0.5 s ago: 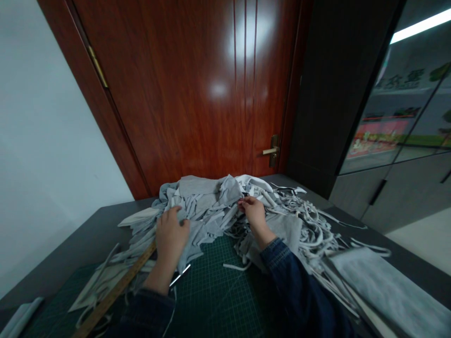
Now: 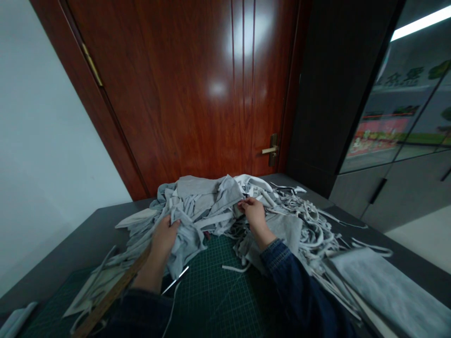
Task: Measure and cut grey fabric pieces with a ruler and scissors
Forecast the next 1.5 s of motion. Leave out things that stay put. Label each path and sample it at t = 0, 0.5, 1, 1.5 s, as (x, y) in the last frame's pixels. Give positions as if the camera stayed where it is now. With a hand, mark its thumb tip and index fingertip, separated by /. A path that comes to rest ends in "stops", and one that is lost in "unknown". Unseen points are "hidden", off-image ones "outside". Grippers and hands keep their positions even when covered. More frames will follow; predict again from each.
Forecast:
bunch of light grey fabric scraps: (188, 230) (186, 228) (185, 236) (184, 215)
right hand: (240, 203)/(239, 204) (237, 213)/(229, 210) (236, 219)/(226, 217) (235, 220)/(227, 217)

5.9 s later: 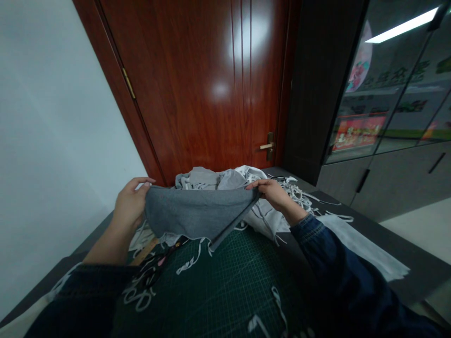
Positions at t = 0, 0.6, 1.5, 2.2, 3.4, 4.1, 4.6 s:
dark grey fabric piece: (201, 212) (210, 249) (219, 278) (237, 277) (233, 282) (240, 283) (241, 292)
left hand: (156, 183)/(155, 182) (166, 235)/(171, 232) (184, 247)/(190, 245) (195, 279)/(202, 276) (183, 327)/(196, 328) (218, 302)/(225, 268) (212, 337)/(227, 292)
right hand: (254, 189)/(250, 189) (255, 188)/(255, 186) (248, 226)/(241, 218) (226, 220)/(219, 215) (219, 260)/(209, 244) (222, 246)/(219, 229) (218, 248)/(218, 243)

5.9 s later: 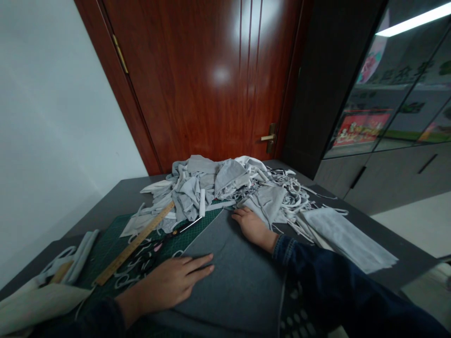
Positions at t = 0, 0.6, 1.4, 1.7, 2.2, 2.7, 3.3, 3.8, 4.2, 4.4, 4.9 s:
dark grey fabric piece: (234, 277) (228, 268) (226, 283) (228, 283) (224, 271) stops
wooden ruler: (137, 241) (137, 241) (137, 241) (137, 241) (137, 241) (149, 228) (144, 233) (169, 207) (205, 254) (194, 262) (183, 257)
left hand: (185, 280)/(214, 269) (203, 330)/(214, 314) (203, 273)/(216, 264) (190, 285)/(215, 261) (193, 294)/(213, 263) (152, 241)/(159, 240) (142, 238)/(142, 239) (166, 218)/(165, 218) (207, 271)/(204, 269) (198, 281)/(195, 281) (184, 271)/(182, 281)
right hand: (239, 220)/(231, 218) (240, 217)/(233, 217) (227, 224)/(225, 222) (228, 223)/(228, 215) (226, 226)/(227, 213) (222, 230)/(225, 215) (221, 230)/(225, 215) (220, 229)/(224, 214) (220, 228)/(224, 213) (219, 230)/(224, 215) (227, 223)/(228, 213)

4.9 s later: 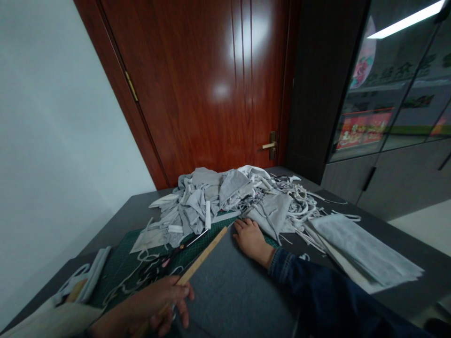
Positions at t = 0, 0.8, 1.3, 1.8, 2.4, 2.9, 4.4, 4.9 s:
dark grey fabric piece: (233, 286) (233, 286) (233, 286) (233, 286) (233, 286) (233, 286) (233, 306) (233, 307)
wooden ruler: (190, 271) (201, 260) (209, 257) (207, 255) (207, 257) (212, 251) (204, 264) (205, 263)
left hand: (192, 286)/(191, 298) (202, 269)/(198, 275) (206, 263)/(203, 265) (204, 262)/(205, 263) (206, 264)/(213, 249) (206, 260)/(216, 248) outside/(179, 331) outside
right hand: (234, 234)/(234, 224) (240, 236)/(238, 233) (242, 236)/(240, 234) (240, 238)/(236, 235) (244, 234)/(242, 231) (238, 236)/(234, 232) (234, 250)/(221, 241) (235, 249)/(222, 241)

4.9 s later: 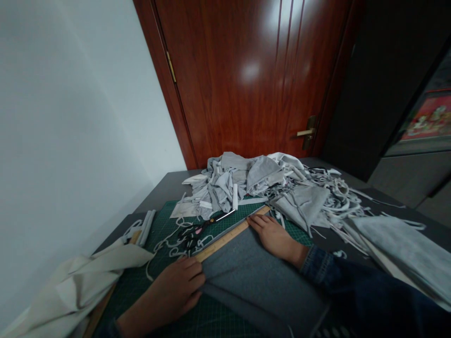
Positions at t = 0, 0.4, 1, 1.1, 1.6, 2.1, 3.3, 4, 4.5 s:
dark grey fabric piece: (255, 277) (256, 279) (249, 268) stops
black-handled scissors: (208, 223) (208, 223) (208, 223) (208, 223) (208, 223) (208, 223) (206, 216) (205, 214) (204, 212)
pink tailor's chalk: (199, 230) (199, 230) (199, 230) (199, 230) (199, 230) (199, 230) (199, 230) (228, 210) (262, 201)
left hand: (196, 291)/(200, 291) (181, 283)/(189, 282) (209, 258)/(219, 253) (215, 253)/(227, 246) (210, 247)/(222, 239) (203, 236)/(209, 232) (190, 215)/(196, 216) (228, 211)/(228, 212) (262, 200)/(263, 201)

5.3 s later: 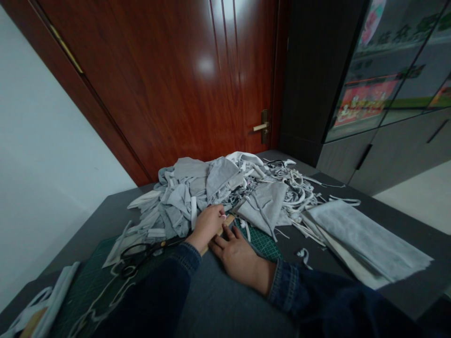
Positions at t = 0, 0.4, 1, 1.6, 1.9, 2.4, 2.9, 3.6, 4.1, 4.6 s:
wooden ruler: (205, 248) (205, 248) (205, 248) (205, 248) (205, 248) (205, 248) (205, 248) (197, 256) (194, 249) (185, 244)
pink tailor's chalk: (223, 215) (217, 224) (203, 239) (190, 256) (178, 266) (167, 281) (151, 285) (161, 264) (161, 264) hidden
left hand: (223, 216)/(225, 218) (217, 224)/(217, 226) (202, 240)/(201, 243) (189, 257)/(186, 261) (178, 268)/(176, 272) (165, 285)/(161, 290) (152, 280)/(152, 283) (173, 291)/(181, 279) (160, 281)/(166, 277) (146, 286)/(153, 284)
right hand: (218, 256)/(205, 244) (219, 255)/(206, 243) (219, 254)/(208, 241) (221, 255)/(209, 243) (223, 254)/(210, 244) (225, 253)/(210, 244) (225, 253)/(210, 244) (225, 252)/(209, 240) (227, 248)/(221, 236) (234, 240)/(229, 228)

